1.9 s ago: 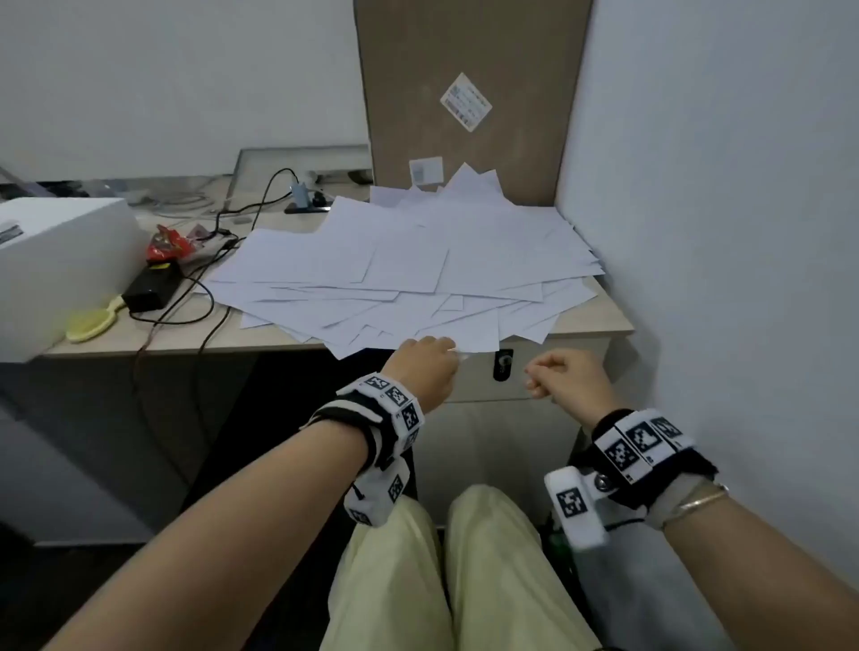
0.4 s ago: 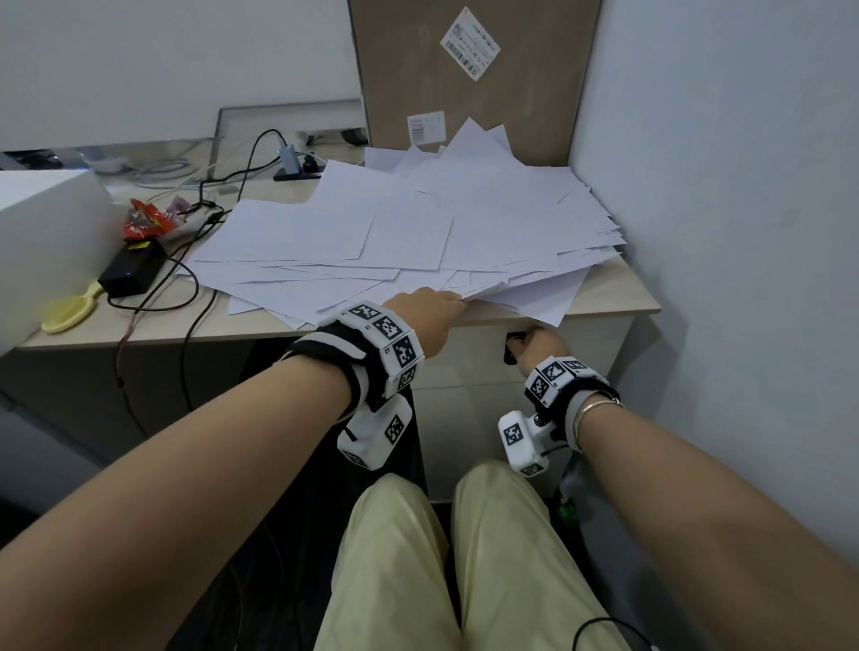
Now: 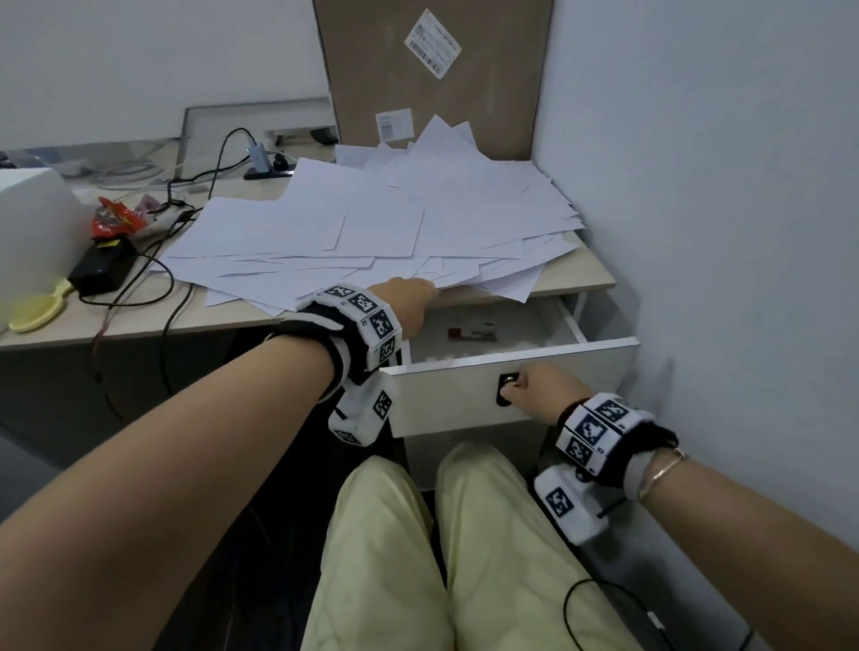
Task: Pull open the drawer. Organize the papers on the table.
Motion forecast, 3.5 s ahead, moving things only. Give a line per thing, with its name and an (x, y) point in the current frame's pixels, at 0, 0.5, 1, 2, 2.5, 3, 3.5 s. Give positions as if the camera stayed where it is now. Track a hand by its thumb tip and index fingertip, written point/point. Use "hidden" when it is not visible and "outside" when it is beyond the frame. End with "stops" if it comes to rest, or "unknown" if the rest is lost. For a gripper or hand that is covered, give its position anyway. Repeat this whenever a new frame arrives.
white desk drawer: (499, 369) (499, 393) (511, 438) (510, 396) stops
stack of white paper sheets: (436, 221) (436, 221) (436, 221) (457, 215) (447, 212) (440, 228) (429, 229)
left hand: (409, 310)/(425, 304) (437, 296)/(448, 284) (446, 302)/(457, 290) (428, 253)/(413, 234) (424, 248)/(412, 251) (425, 260)/(408, 256) (408, 255)/(394, 253)
right hand: (507, 389)/(523, 402) (496, 383)/(514, 376) (525, 445)/(534, 456) (502, 245)/(518, 223) (479, 266)/(494, 240) (458, 289)/(466, 264) (524, 229)/(538, 231)

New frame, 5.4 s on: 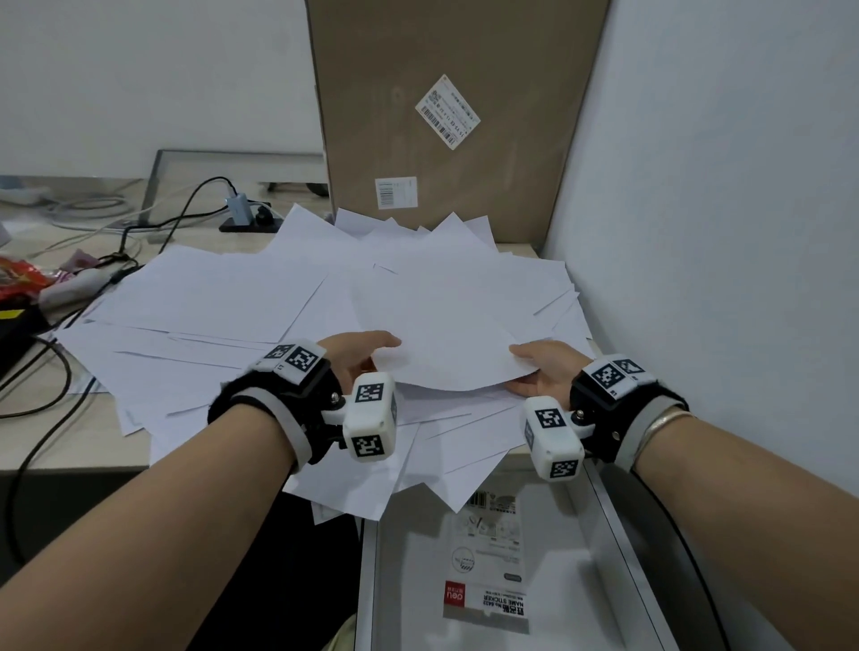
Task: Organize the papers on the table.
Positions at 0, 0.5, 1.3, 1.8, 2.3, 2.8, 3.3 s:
stack of white paper sheets: (450, 322) (408, 309) (418, 313) (444, 346) (432, 374) (427, 373) (436, 372)
left hand: (403, 351)/(390, 364) (333, 342)/(328, 329) (348, 361)/(350, 367) (371, 397)/(367, 383) (350, 425)/(358, 392) (342, 418)/(352, 397) (357, 406)/(368, 406)
right hand: (508, 353)/(504, 351) (507, 315)/(516, 320) (524, 362)/(520, 351) (520, 402)/(516, 405) (555, 371)/(553, 383) (563, 381)/(567, 381) (560, 389)/(562, 390)

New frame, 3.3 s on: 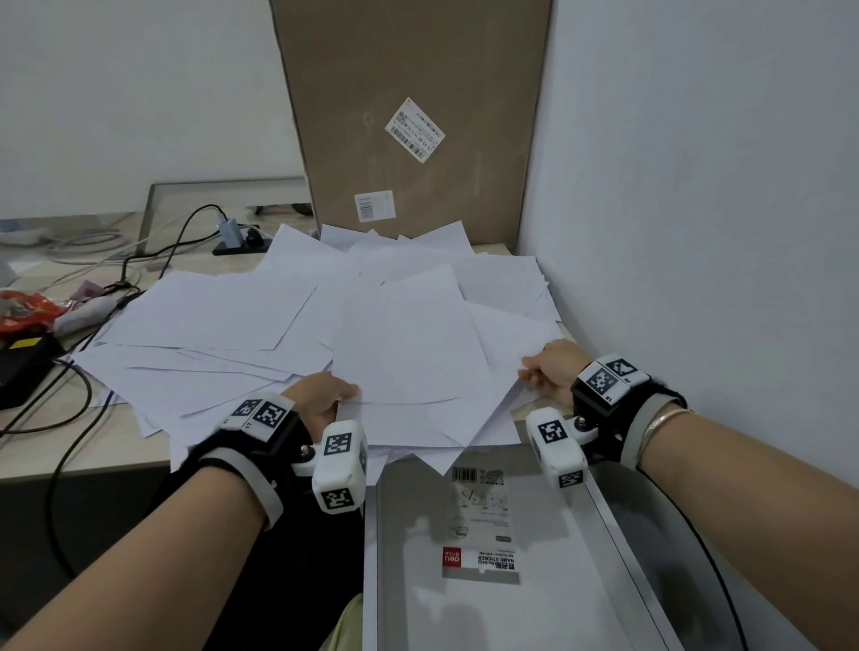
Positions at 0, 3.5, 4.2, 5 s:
stack of white paper sheets: (419, 360) (367, 319) (367, 323) (298, 344)
left hand: (351, 395)/(361, 395) (255, 341)/(253, 345) (281, 355)/(262, 353) (233, 377)/(218, 376)
right hand: (531, 366)/(531, 365) (471, 351)/(471, 349) (469, 352)/(470, 350) (518, 295)/(519, 286)

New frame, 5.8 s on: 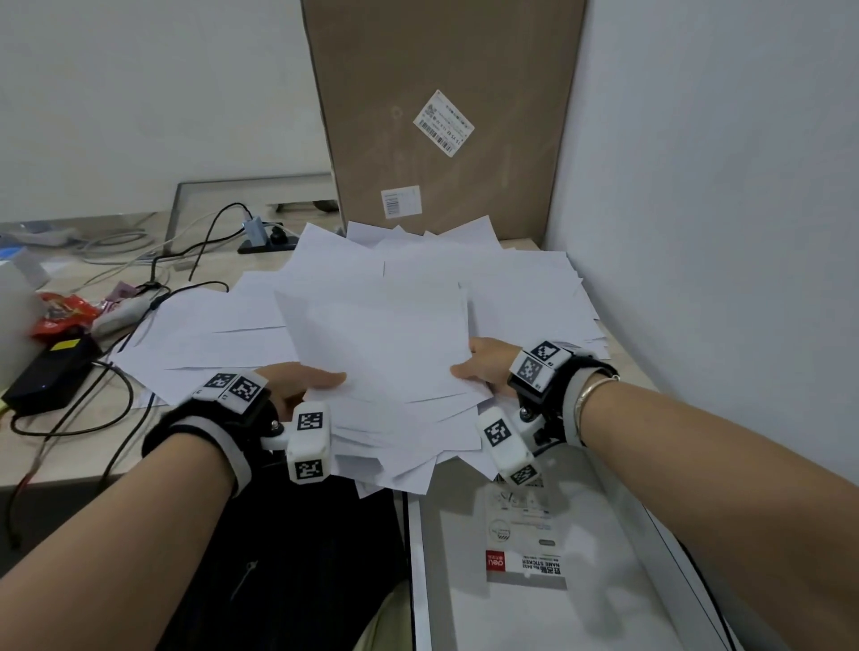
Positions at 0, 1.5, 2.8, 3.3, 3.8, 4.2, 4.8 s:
stack of white paper sheets: (387, 365) (439, 321) (433, 378) (453, 365) (443, 333) (447, 244) (452, 201)
left hand: (344, 379)/(344, 393) (374, 377)/(371, 381) (400, 424)/(389, 439) (449, 386)/(442, 409) (393, 382)/(382, 377) (382, 309)/(380, 297) (409, 222)/(401, 203)
right hand: (449, 368)/(456, 363) (547, 287)/(539, 296) (687, 265)/(690, 262) (571, 360)/(571, 340) (570, 350)/(603, 336) (531, 257)/(536, 256) (509, 214)/(515, 219)

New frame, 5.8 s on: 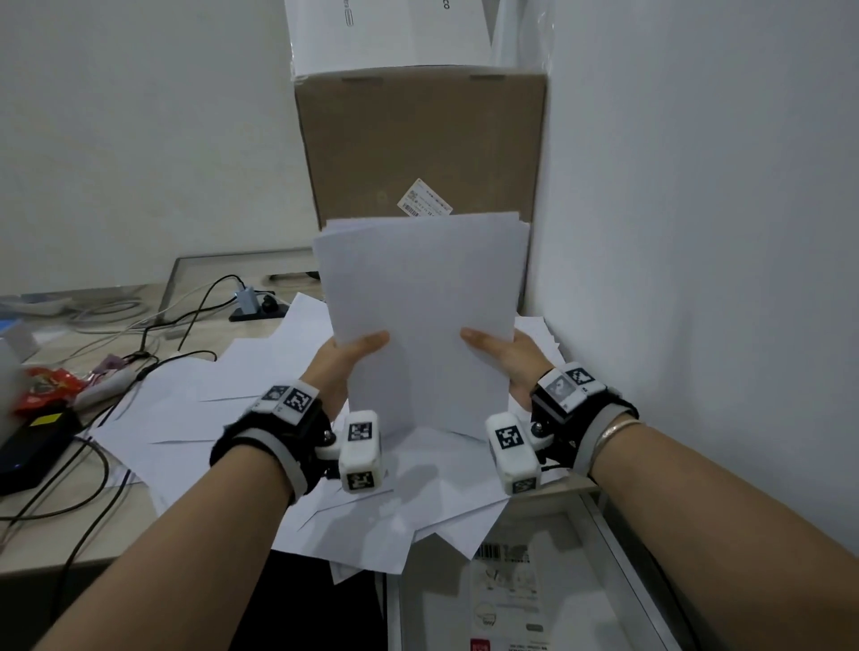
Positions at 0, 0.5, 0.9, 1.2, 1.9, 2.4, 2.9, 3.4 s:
stack of white paper sheets: (423, 325) (426, 330) (380, 336) (344, 369) (359, 398) (255, 417) (308, 401) (316, 404)
left hand: (393, 336)/(389, 323) (402, 386)/(394, 371) (351, 388)/(338, 391) (318, 418)/(305, 430) (323, 439)/(310, 450) (221, 464)/(201, 476) (268, 444)/(253, 452) (280, 443)/(266, 448)
right hand: (455, 330)/(461, 328) (454, 393)/(458, 381) (462, 383)/(461, 382) (528, 402)/(528, 397) (472, 445)/(482, 436) (525, 396)/(516, 402) (508, 429)/(504, 414) (546, 387)/(537, 373)

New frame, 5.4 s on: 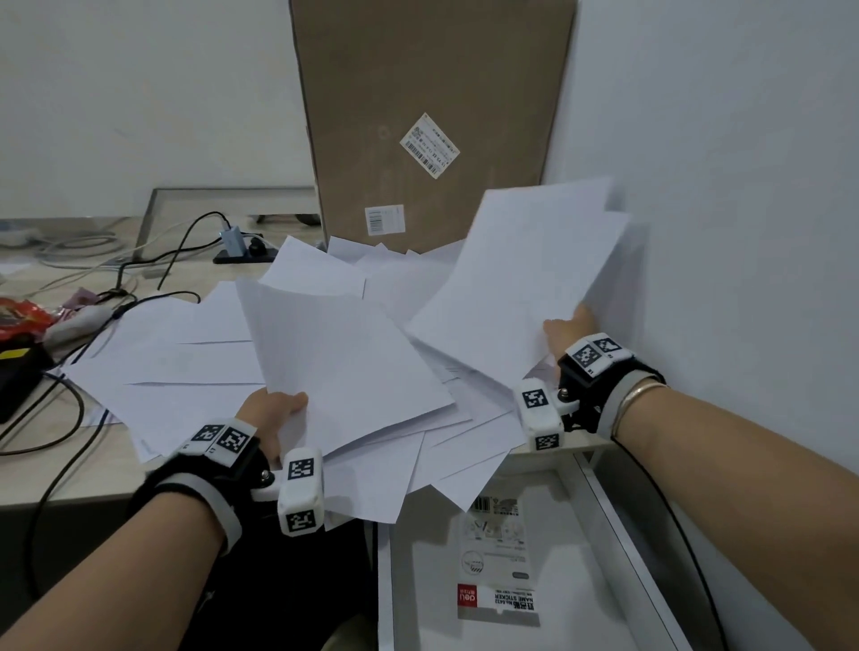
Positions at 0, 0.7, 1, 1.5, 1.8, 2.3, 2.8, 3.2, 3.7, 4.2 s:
stack of white paper sheets: (342, 369) (409, 372) (404, 339) (389, 282) (397, 267) (387, 291) (384, 313) (396, 347) (391, 348) (389, 346)
left hand: (306, 401)/(299, 402) (355, 376)/(363, 392) (346, 370)/(342, 364) (349, 292)/(330, 280) (345, 273)/(333, 260) (350, 305)/(342, 285) (341, 342)/(331, 348) (359, 372)/(345, 382) stops
right hand: (554, 325)/(569, 312) (475, 385)/(475, 364) (466, 357)/(477, 333) (467, 285)/(465, 270) (460, 261)/(455, 250) (433, 296)/(436, 280) (469, 309)/(463, 331) (541, 345)/(567, 340) (541, 338)/(558, 329) (557, 334)/(568, 328)

